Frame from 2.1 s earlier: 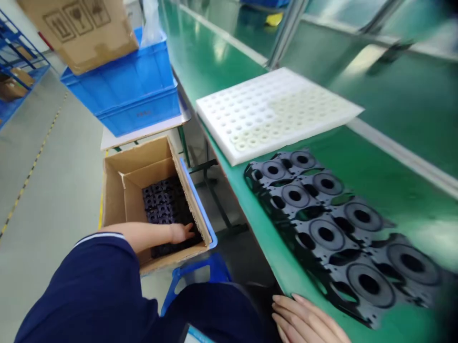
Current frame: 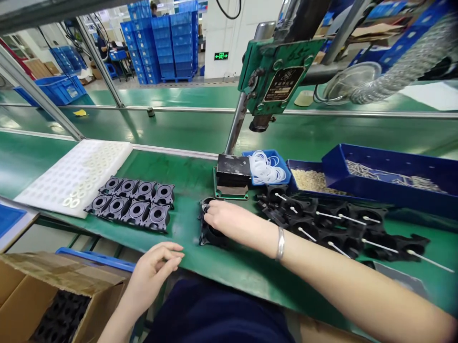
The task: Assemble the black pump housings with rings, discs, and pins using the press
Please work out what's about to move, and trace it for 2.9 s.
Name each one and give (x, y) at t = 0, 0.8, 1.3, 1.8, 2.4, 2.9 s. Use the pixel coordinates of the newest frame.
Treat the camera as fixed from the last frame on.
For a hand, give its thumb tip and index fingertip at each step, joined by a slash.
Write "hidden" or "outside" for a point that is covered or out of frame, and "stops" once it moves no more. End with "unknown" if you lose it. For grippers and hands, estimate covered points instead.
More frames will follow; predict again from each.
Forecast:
black pump housing: (208, 209) (210, 212) (210, 212) (218, 223) (218, 232) (201, 194)
black pump housing: (213, 233) (219, 234) (211, 252) (199, 241) (199, 238) (187, 228)
left hand: (178, 256)/(177, 265) (195, 267)/(196, 250) (207, 242)/(206, 223) (200, 251)/(209, 222) (199, 253)/(202, 225) (182, 236)/(190, 221)
right hand: (210, 217)/(215, 223) (215, 224)/(224, 234) (225, 244)/(209, 233) (225, 205)/(220, 211) (223, 245)/(207, 224) (195, 201)/(206, 194)

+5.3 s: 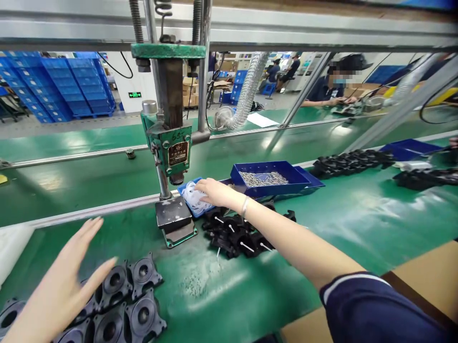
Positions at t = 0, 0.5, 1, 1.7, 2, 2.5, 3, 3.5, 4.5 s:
bunch of white rings: hidden hidden (197, 192) (199, 190) (198, 188) (206, 193) (190, 224) (89, 315) outside
right hand: (201, 198)/(194, 192) (200, 194)/(194, 191) (203, 191)/(195, 187) (207, 188)/(199, 185) (207, 186)/(200, 183) (205, 192)/(202, 189) (187, 222)/(187, 216) (77, 329)/(80, 302) outside

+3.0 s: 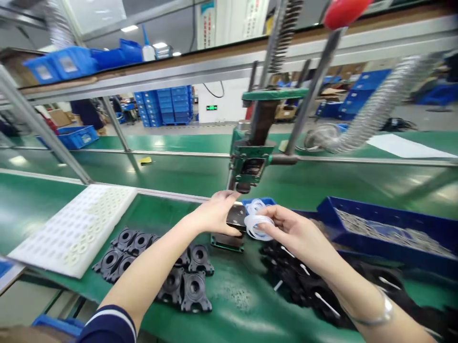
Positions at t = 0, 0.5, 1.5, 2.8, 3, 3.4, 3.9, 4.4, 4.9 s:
bunch of white rings: (258, 227) (171, 249) (115, 298) (114, 293) (107, 291) (106, 292) (101, 292) (91, 291) (114, 281)
thin white ring: hidden hidden hidden (87, 260) (106, 245) (137, 196) stops
thin white ring: hidden hidden hidden hidden hidden hidden (117, 262) (124, 242) (125, 241)
left hand: (240, 242)/(243, 196) (169, 250)/(177, 238) (123, 280)/(126, 274) (110, 284)/(117, 272) (110, 281)/(112, 267) (107, 280)/(113, 266) (109, 265)/(118, 262) (96, 267)/(107, 262) (118, 258)/(127, 245)
right hand: (257, 223)/(256, 218) (169, 251)/(169, 238) (115, 272)/(132, 272) (123, 255)/(131, 260) (133, 240)/(141, 245) (167, 195)/(169, 202) (117, 262)/(127, 263) (129, 237)/(132, 240) (132, 235)/(123, 236)

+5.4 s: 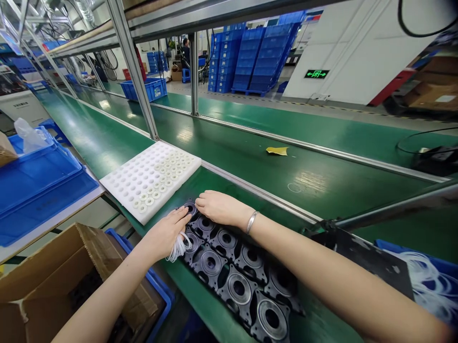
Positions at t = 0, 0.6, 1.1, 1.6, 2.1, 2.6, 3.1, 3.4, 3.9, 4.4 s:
bunch of white rings: (179, 246) (182, 244) (184, 259) (169, 258) (194, 259) (196, 261) (198, 257) (201, 264) (196, 270) (213, 281)
thin white ring: hidden hidden (194, 244) (207, 224) (205, 220) stops
thin white ring: hidden hidden hidden hidden hidden hidden hidden (213, 249) (228, 242) (228, 234)
left hand: (184, 229)/(192, 216) (183, 226)/(192, 219) (190, 243)/(198, 230) (181, 244)/(187, 236) (198, 239)/(210, 228) (199, 243)/(210, 230) (204, 241)/(212, 238) (210, 250)/(217, 242) (205, 256)/(216, 239) (214, 250)/(229, 241)
right hand: (201, 212)/(204, 214) (198, 221)/(195, 216) (199, 250)/(207, 253) (210, 220)/(218, 230) (211, 216)/(205, 214) (219, 227)/(224, 230) (216, 242)/(211, 238) (218, 259)/(221, 256) (230, 232)/(234, 243) (234, 228)/(235, 235)

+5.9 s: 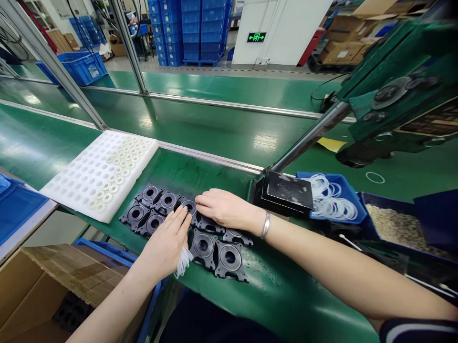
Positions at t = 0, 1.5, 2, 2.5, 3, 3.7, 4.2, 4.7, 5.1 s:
bunch of white rings: (183, 260) (198, 261) (198, 262) (204, 263) (204, 250) (220, 274) (220, 273) (222, 274) (204, 254)
thin white ring: hidden hidden hidden hidden (209, 237) (236, 221) (236, 221) (237, 221) (236, 227)
left hand: (182, 236)/(192, 217) (209, 236)/(216, 223) (210, 239)/(215, 224) (211, 239)/(216, 224) (212, 235)/(216, 222) (230, 247)/(240, 233) (230, 247)/(238, 231) (232, 248)/(239, 231) (213, 232)/(220, 225)
right hand: (202, 212)/(205, 213) (216, 207)/(220, 212) (222, 213)/(217, 211) (222, 226)/(226, 228) (216, 249)/(221, 247) (241, 214)/(248, 224) (249, 221)/(239, 216) (253, 238)/(253, 238) (239, 228)/(231, 223)

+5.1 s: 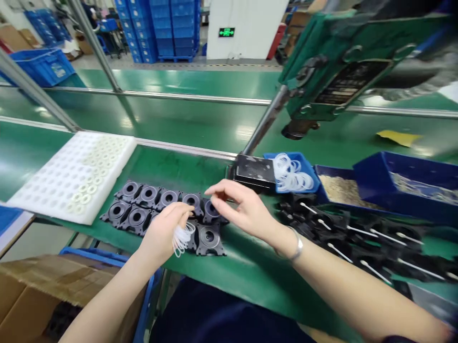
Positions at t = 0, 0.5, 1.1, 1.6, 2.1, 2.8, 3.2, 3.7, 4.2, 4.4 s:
bunch of white rings: (182, 237) (139, 266) (82, 292) (119, 269) (125, 263) (117, 264) (111, 273) (130, 278) (135, 275) (139, 275)
thin white ring: hidden (146, 245) (119, 222) (118, 222) (120, 220) stops
thin white ring: hidden hidden hidden hidden hidden (116, 248) (133, 229) (138, 224) stops
left hand: (189, 217)/(196, 210) (149, 251)/(153, 235) (91, 263)/(97, 249) (117, 244)/(120, 227) (123, 241)/(125, 225) (119, 243)/(122, 231) (116, 251)/(117, 230) (137, 251)/(140, 232) (139, 249)/(144, 231) (142, 248)/(146, 231)
right hand: (209, 208)/(202, 205) (137, 248)/(153, 247) (118, 214)/(126, 218) (121, 211)/(119, 212) (132, 216)/(136, 215) (110, 256)/(124, 252) (132, 223)/(144, 225) (139, 215)/(144, 217) (147, 220)/(150, 221) (150, 225)/(159, 226)

